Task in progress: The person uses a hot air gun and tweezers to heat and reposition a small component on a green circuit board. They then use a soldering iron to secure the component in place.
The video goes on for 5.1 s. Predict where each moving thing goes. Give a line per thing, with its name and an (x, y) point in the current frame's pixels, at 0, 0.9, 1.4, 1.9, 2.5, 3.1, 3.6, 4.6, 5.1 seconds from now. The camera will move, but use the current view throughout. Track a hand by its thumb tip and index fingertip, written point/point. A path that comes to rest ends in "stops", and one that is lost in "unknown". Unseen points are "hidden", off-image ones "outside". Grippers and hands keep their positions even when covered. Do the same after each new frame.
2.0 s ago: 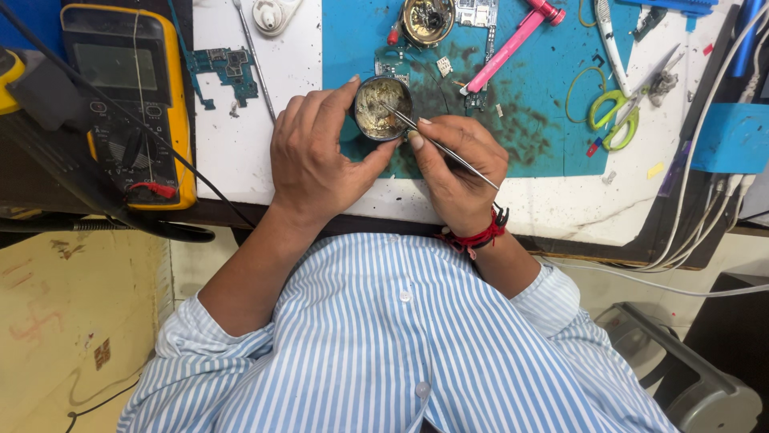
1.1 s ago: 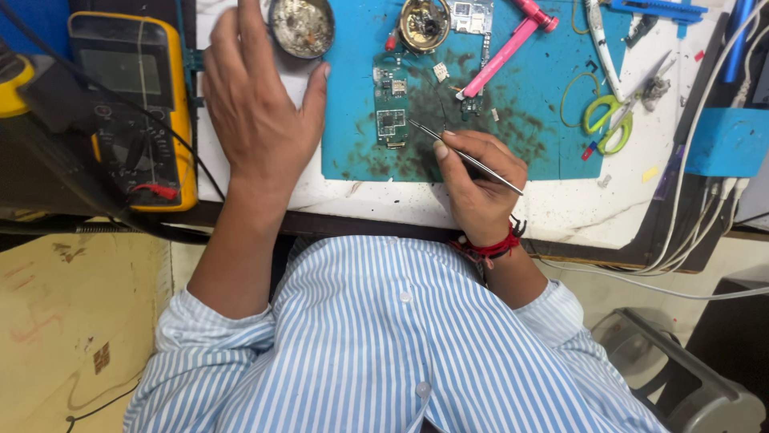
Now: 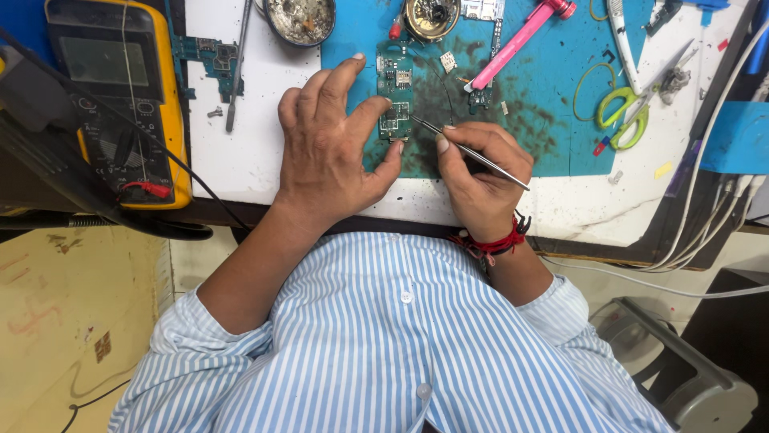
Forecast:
metal tweezers: (471, 153) (446, 175) (446, 171) (455, 171) (450, 170) (452, 170) (451, 170) (168, 220) (166, 203)
left hand: (397, 147)/(380, 104) (398, 149)/(381, 103) (399, 148)/(382, 103) (399, 148)/(381, 103) (400, 148)/(381, 103) (400, 148)/(381, 103) (399, 147)/(380, 102) (281, 223)/(253, 205) (216, 218)/(243, 175)
right hand: (445, 139)/(448, 129) (430, 166)/(437, 142) (430, 162)/(435, 142) (440, 159)/(445, 145) stops

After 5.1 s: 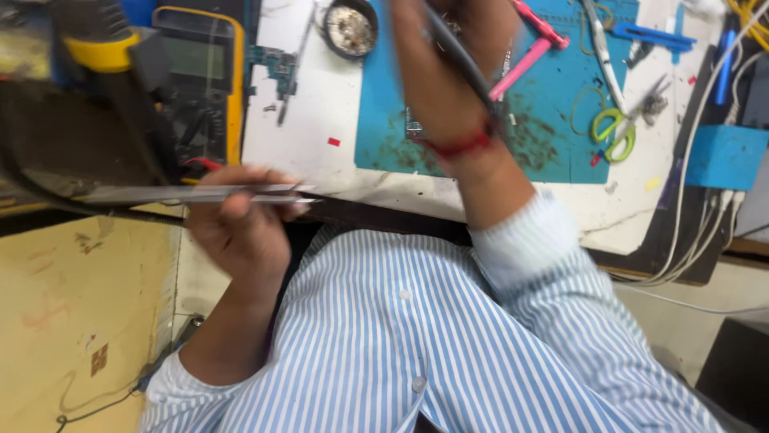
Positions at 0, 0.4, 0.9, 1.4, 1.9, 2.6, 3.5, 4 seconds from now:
metal tweezers: (198, 194) (313, 130) (345, 188) (355, 142) stops
black soldering iron: hidden (479, 170) (478, 175) (472, 191) (466, 186) stops
left hand: (243, 206)/(264, 174) (358, 141)/(363, 134) (376, 171)/(368, 149) (403, 130)/(397, 122) stops

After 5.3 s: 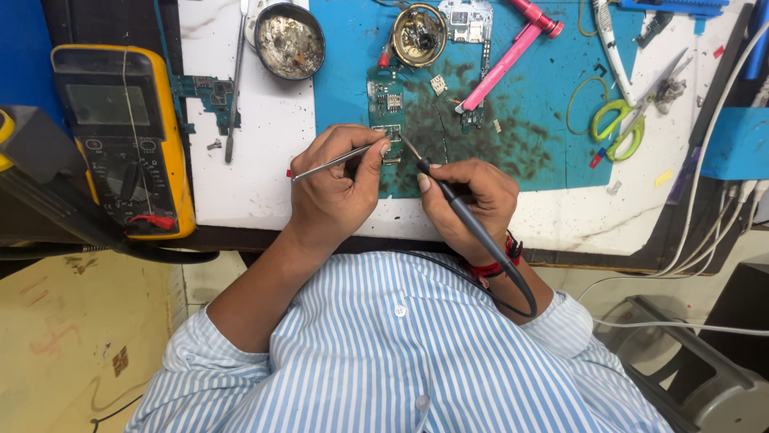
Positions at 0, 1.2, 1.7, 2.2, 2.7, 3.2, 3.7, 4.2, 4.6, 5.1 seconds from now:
metal tweezers: (339, 159) (339, 160) (337, 161) (337, 160) (309, 158) (260, 156) (283, 151) (303, 152) (311, 154) (310, 153)
black soldering iron: (454, 201) (454, 199) (455, 203) (454, 200) (453, 214) (413, 198) (419, 172) (443, 203) stops
long green circuit board: (386, 114) (386, 114) (386, 114) (386, 114) (386, 114) (382, 121) (383, 138) stops
left hand: (384, 140)/(378, 137) (384, 141)/(377, 139) (383, 142)/(376, 140) (383, 142)/(378, 139) (363, 137)/(358, 127) (298, 136)/(295, 121) (330, 132)/(321, 116) (353, 139)/(347, 139) stops
right hand: (425, 178)/(437, 172) (424, 174)/(437, 167) (427, 178)/(439, 174) (424, 176)/(435, 169) (419, 180)/(423, 160) (399, 174)/(374, 152) (390, 162)/(392, 124) (416, 179)/(422, 163) (407, 180)/(414, 173) (407, 180)/(413, 173)

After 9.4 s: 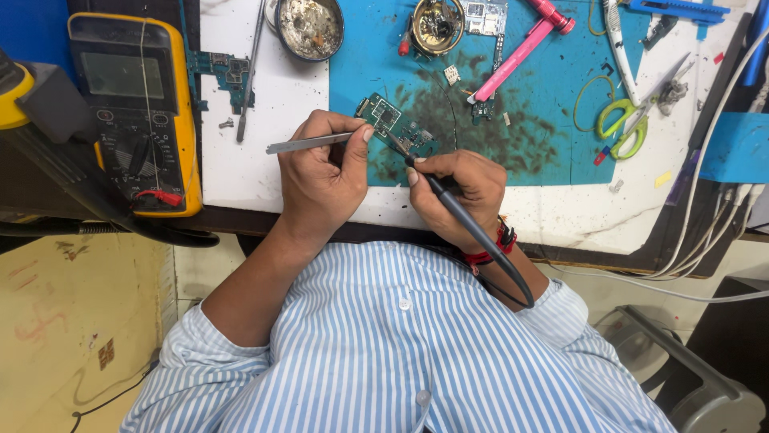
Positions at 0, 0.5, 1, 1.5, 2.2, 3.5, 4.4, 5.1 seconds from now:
black soldering iron: (446, 198) (448, 200) (447, 199) (448, 197) (449, 198) (462, 198) (453, 178) (443, 173)
long green circuit board: (395, 124) (395, 124) (395, 124) (395, 124) (395, 124) (397, 128) (410, 120) (405, 114)
left hand: (368, 128)/(360, 130) (368, 128)/(359, 130) (368, 126)/(360, 131) (367, 128)/(359, 130) (368, 125)/(360, 129) (367, 126)/(358, 129) (367, 124)/(363, 112) (364, 123)/(358, 111)
right hand: (415, 173)/(422, 164) (415, 172)/(423, 165) (415, 173)/(422, 165) (416, 171)/(423, 163) (416, 170)/(424, 163) (424, 156)/(432, 135) (435, 143)/(435, 121) (432, 139)/(427, 113)

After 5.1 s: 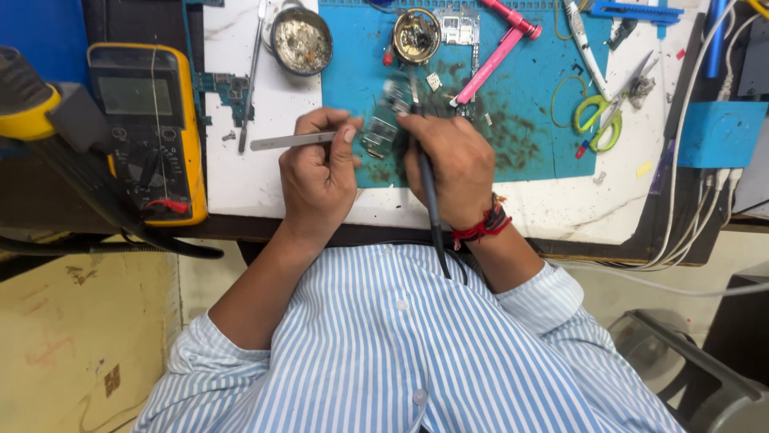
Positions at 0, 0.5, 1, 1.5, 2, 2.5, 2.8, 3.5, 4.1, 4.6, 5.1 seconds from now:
metal tweezers: (303, 140) (315, 154) (323, 148) stops
black soldering iron: (425, 168) (443, 189) (442, 190) (444, 190) (445, 189) (446, 190) (448, 191) (444, 194) stops
left hand: (349, 128)/(344, 118) (358, 135)/(353, 105) (366, 133)/(365, 119) stops
right hand: (413, 139)/(405, 114) (417, 163)/(426, 146) (410, 163)/(420, 157) stops

